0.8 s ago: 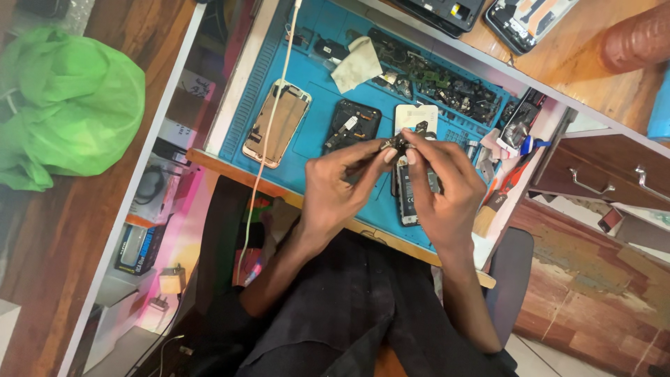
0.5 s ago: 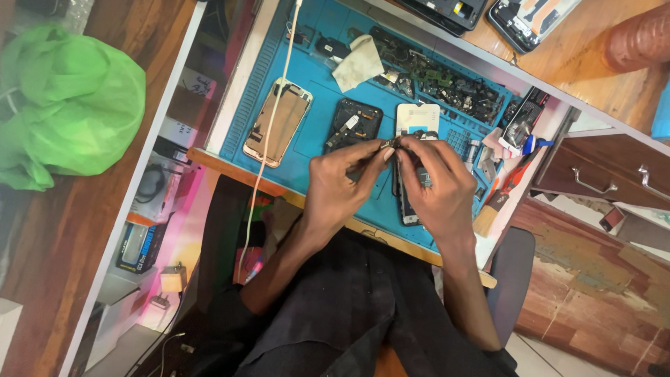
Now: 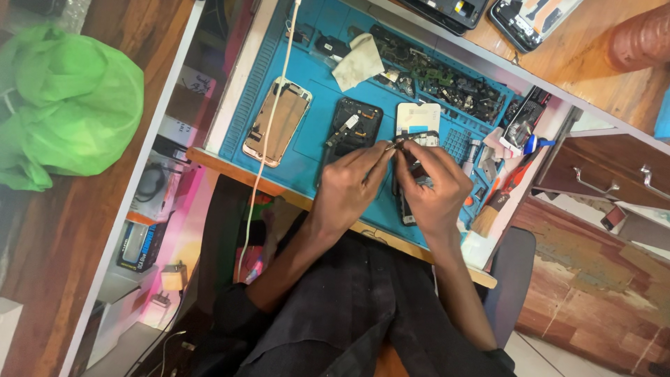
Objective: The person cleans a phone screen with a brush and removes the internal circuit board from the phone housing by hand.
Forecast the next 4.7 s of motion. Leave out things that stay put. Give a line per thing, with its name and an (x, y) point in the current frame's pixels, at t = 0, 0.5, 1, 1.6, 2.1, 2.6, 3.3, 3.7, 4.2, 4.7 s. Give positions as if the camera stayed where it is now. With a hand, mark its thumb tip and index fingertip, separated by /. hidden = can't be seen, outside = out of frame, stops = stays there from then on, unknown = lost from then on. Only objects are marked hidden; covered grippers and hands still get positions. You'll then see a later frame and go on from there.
small phone circuit board: (389, 149) (369, 156) (355, 121) (383, 139) (374, 141) (388, 165) (331, 138) (346, 182) (307, 163) (321, 168)
left hand: (387, 158)/(384, 142) (376, 148)/(372, 133) (336, 124)/(342, 115) (369, 145)/(369, 136) (357, 140)/(359, 134) (365, 156)/(375, 155) (302, 119)/(319, 122) (328, 129)/(359, 142) (277, 110)/(312, 116) (304, 121)/(313, 133)
right hand: (400, 153)/(408, 141) (392, 151)/(391, 139) (356, 177)/(349, 162) (390, 149)/(388, 136) (432, 130)/(422, 126) (401, 171)/(394, 149) (351, 174)/(350, 162) (403, 161)/(394, 150) (399, 173)/(401, 158) (355, 178)/(357, 169)

